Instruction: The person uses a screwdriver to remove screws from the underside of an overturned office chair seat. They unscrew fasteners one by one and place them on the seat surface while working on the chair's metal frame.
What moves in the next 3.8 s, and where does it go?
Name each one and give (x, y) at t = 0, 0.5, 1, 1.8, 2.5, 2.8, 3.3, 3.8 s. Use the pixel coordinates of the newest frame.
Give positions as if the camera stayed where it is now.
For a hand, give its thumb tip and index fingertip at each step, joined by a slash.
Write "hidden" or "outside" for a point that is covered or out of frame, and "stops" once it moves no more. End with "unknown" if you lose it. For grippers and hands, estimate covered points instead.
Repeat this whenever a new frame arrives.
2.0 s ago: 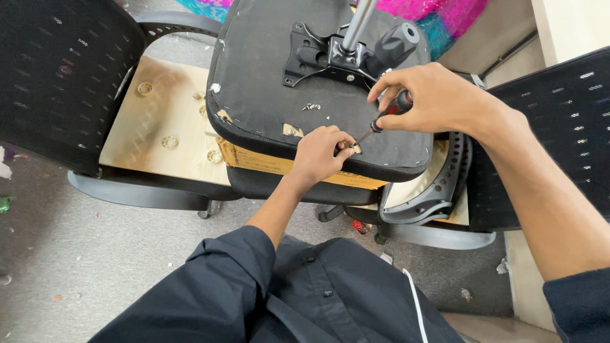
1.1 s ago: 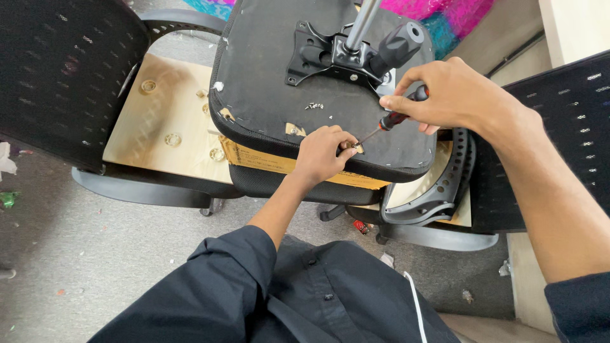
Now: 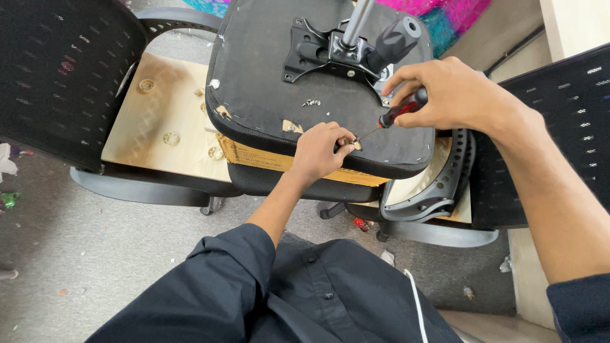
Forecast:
right hand: (396, 122)/(390, 93) (392, 108)/(396, 92) (389, 109)/(401, 96) (388, 105)/(399, 97) (395, 107)/(396, 97) (399, 124)/(385, 96) (399, 115)/(396, 94) (395, 120)/(400, 103)

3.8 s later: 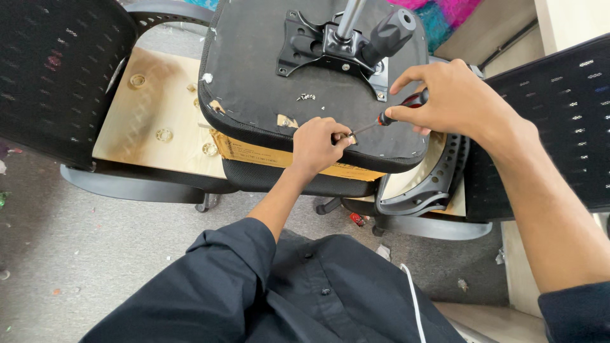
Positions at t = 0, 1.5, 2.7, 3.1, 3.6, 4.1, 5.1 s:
red and black screwdriver: (390, 115) (374, 117) stops
left hand: (351, 140)/(349, 137) (355, 140)/(357, 138) (353, 145)/(353, 140) (358, 148)/(355, 135) (359, 149)/(354, 136) (361, 150)/(351, 138) (357, 143)/(355, 141)
right hand: (392, 114)/(396, 97) (385, 122)/(390, 121) stops

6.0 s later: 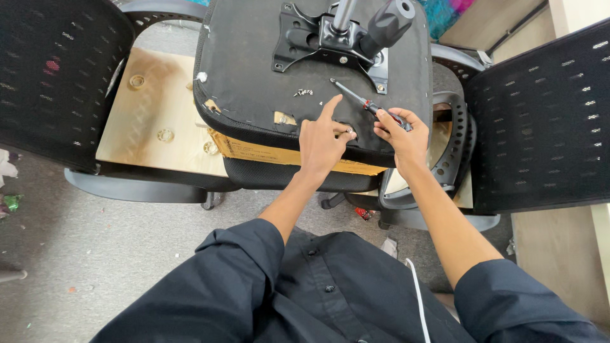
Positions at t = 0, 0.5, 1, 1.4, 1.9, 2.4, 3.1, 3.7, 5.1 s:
red and black screwdriver: (373, 108) (374, 108) (374, 108) (374, 108) (374, 108) (375, 111) (410, 91) (392, 90) (389, 99)
right hand: (383, 114)/(387, 112) (384, 113)/(388, 111) (384, 113)/(388, 112) (385, 113)/(389, 112) (384, 113)/(388, 112) (385, 116)/(391, 113) (418, 74)/(431, 63) (393, 77)/(410, 63) (380, 96)/(395, 73)

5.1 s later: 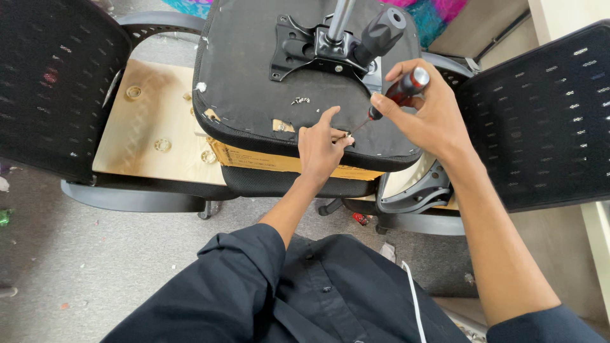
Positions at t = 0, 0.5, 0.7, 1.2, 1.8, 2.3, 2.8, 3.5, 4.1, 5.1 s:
red and black screwdriver: (386, 105) (387, 103) (387, 104) (393, 102) (390, 101) (382, 101) (384, 104) (392, 105) (396, 113) (415, 107)
long metal screw: (347, 135) (348, 134) (347, 135) (349, 135) (348, 136) (349, 135) (349, 135) (350, 137) (349, 136) (342, 119)
left hand: (351, 139)/(338, 109) (350, 140)/(342, 106) (350, 139)/(339, 109) (351, 139)/(353, 127) (353, 142)/(347, 115) (352, 139)/(345, 114) (352, 138)/(348, 113) (353, 140)/(347, 113) (359, 139)/(350, 136) (346, 125)/(344, 117)
right hand: (377, 102)/(391, 79) (381, 99)/(395, 79) (377, 97)/(397, 80) (388, 86)/(408, 68) (387, 84)/(401, 61) (389, 98)/(395, 66) (389, 94)/(400, 72) (393, 99)/(414, 72) (390, 107)/(413, 82) (446, 92)/(451, 93)

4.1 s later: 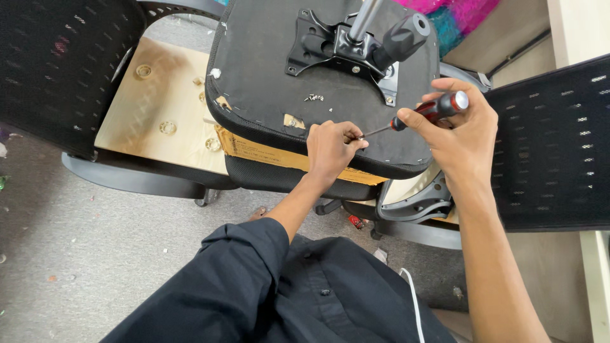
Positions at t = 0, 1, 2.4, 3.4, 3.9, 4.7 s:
red and black screwdriver: (411, 118) (428, 115) (377, 147) (379, 144) (370, 123) (332, 92)
long metal screw: (359, 138) (354, 121) (320, 90) (317, 88) (319, 94) (319, 94)
left hand: (368, 142)/(359, 138) (356, 127)/(355, 119) (304, 93)/(324, 75) (311, 92)/(307, 93) (278, 120)/(281, 113) (285, 132)/(284, 114)
right hand: (405, 112)/(431, 89) (461, 102)/(465, 104) (404, 131)/(396, 136) (403, 129)/(397, 136) (391, 108)/(391, 110) (336, 75)/(342, 64)

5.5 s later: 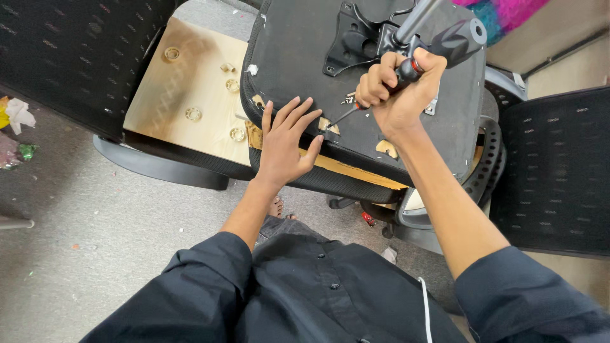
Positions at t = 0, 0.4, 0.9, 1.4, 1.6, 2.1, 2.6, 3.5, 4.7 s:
red and black screwdriver: (374, 97) (367, 97) (360, 93) (365, 100) (363, 97) (364, 95) (362, 94) (369, 96) (369, 97)
left hand: (319, 139)/(318, 113) (339, 128)/(341, 111) (336, 122)/(341, 110) (345, 124)/(339, 112) (341, 128)/(334, 115) (326, 131)/(325, 125) (325, 134)/(324, 126) stops
right hand: (421, 51)/(396, 88) (407, 54)/(383, 75) (400, 51)/(378, 62) (348, 98)/(370, 63) (354, 97)/(372, 69) (358, 92)/(372, 70) (363, 99)/(372, 66) (360, 92)/(379, 72) (361, 96)/(378, 72)

